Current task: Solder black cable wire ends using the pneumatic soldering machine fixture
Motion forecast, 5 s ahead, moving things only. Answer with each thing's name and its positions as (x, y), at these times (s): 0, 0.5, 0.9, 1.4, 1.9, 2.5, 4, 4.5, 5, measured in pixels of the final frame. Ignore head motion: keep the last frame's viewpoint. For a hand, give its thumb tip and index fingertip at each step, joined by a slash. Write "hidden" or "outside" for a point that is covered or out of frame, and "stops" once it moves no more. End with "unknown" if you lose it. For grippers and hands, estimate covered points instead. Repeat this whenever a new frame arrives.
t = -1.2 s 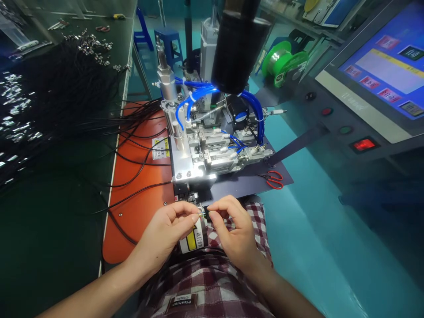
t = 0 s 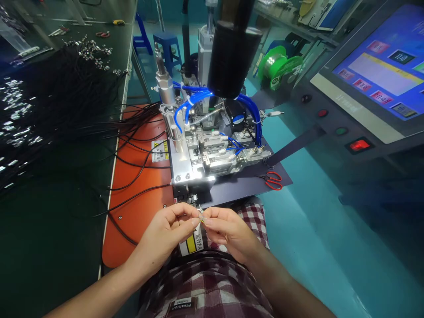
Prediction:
left hand: (200, 218)/(200, 220) (202, 221)/(201, 224) (201, 223)/(199, 226) (199, 222)/(198, 226) (196, 220)/(196, 221) (194, 215)/(194, 219) (194, 215)/(196, 220) (194, 213)/(195, 223) (196, 222)/(199, 231)
right hand: (203, 220)/(207, 228) (205, 220)/(208, 225) (201, 220)/(208, 225) (199, 216)/(206, 221) (198, 213)/(204, 218) (200, 212)/(203, 218) (203, 212)/(204, 221) (200, 213)/(202, 222) (203, 213)/(206, 221)

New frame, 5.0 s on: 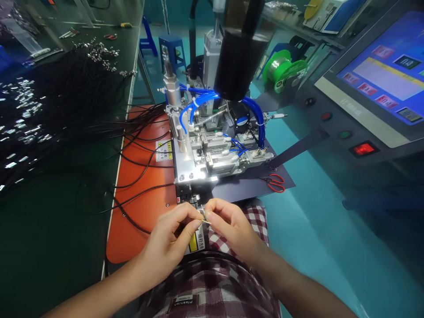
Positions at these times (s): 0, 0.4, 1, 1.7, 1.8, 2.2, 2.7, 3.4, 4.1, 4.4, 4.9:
black cable with stripped wire ends: (203, 221) (199, 216) (200, 211) (203, 212) (203, 213) (203, 216) (200, 210) stops
left hand: (199, 221)/(201, 230) (197, 225)/(199, 230) (203, 214)/(205, 208) (202, 214)/(204, 214) (203, 215)/(204, 215) (204, 216)/(202, 220) (201, 209)/(198, 216) (204, 215)/(202, 217) (205, 216)/(202, 216) (204, 218)/(203, 216) (202, 214)/(201, 214)
right hand: (206, 212)/(209, 220) (205, 217)/(204, 224) (205, 208)/(206, 214) (208, 210)/(210, 217) (208, 209)/(211, 217) (206, 210)/(209, 217) (205, 209)/(204, 212) (209, 210)/(208, 216) stops

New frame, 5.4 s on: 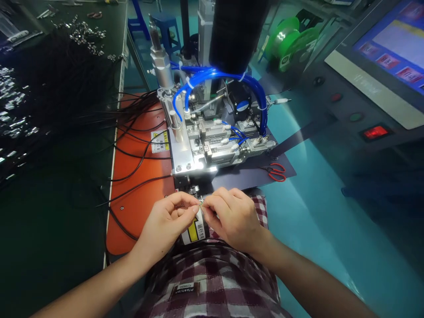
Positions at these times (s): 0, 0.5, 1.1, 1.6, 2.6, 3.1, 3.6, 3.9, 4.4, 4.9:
black cable with stripped wire ends: (200, 205) (200, 204) (198, 203) (199, 204) (203, 209) (199, 207) (200, 207) (198, 203) (195, 200) (196, 188)
left hand: (203, 207)/(200, 209) (200, 204)/(199, 206) (198, 202)/(196, 207) (198, 204)/(197, 209) (202, 210)/(201, 213) (200, 204)/(200, 210) (201, 209)/(201, 213) (199, 203)/(196, 213) (194, 197)/(192, 201) (182, 197)/(194, 189)
right hand: (205, 204)/(208, 211) (203, 206)/(205, 213) (204, 209)/(204, 206) (205, 207)/(205, 211) (210, 210)/(211, 214) (202, 208)/(200, 206) (206, 205)/(205, 211) (202, 203)/(202, 210) (198, 198)/(201, 205) (199, 185)/(202, 191)

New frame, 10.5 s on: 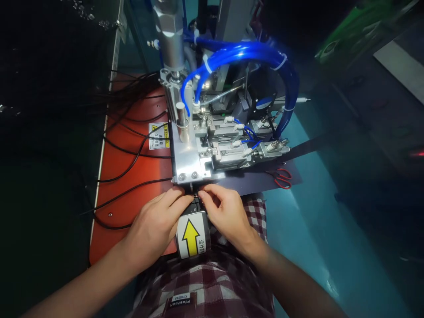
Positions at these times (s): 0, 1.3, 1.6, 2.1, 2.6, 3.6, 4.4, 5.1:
right hand: (203, 193)/(200, 197) (208, 193)/(208, 200) (209, 192)/(205, 197) (208, 190)/(208, 198) (206, 194)/(207, 198) (207, 192)/(206, 196) (206, 191)/(205, 193) (208, 199)/(205, 205)

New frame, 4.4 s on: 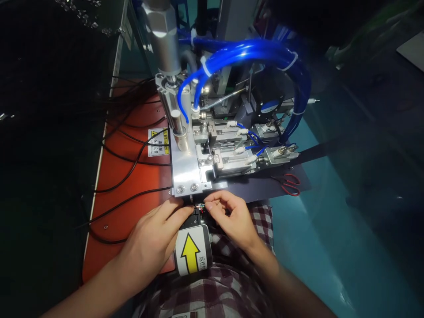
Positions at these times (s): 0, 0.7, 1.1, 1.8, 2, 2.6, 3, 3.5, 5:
right hand: (207, 203)/(206, 205) (208, 211)/(206, 218) (206, 205)/(208, 211) (202, 204)/(206, 209) (208, 202)/(208, 211) (203, 207)/(207, 217) (205, 204)/(207, 213) (203, 203)/(207, 210) (203, 203)/(205, 212)

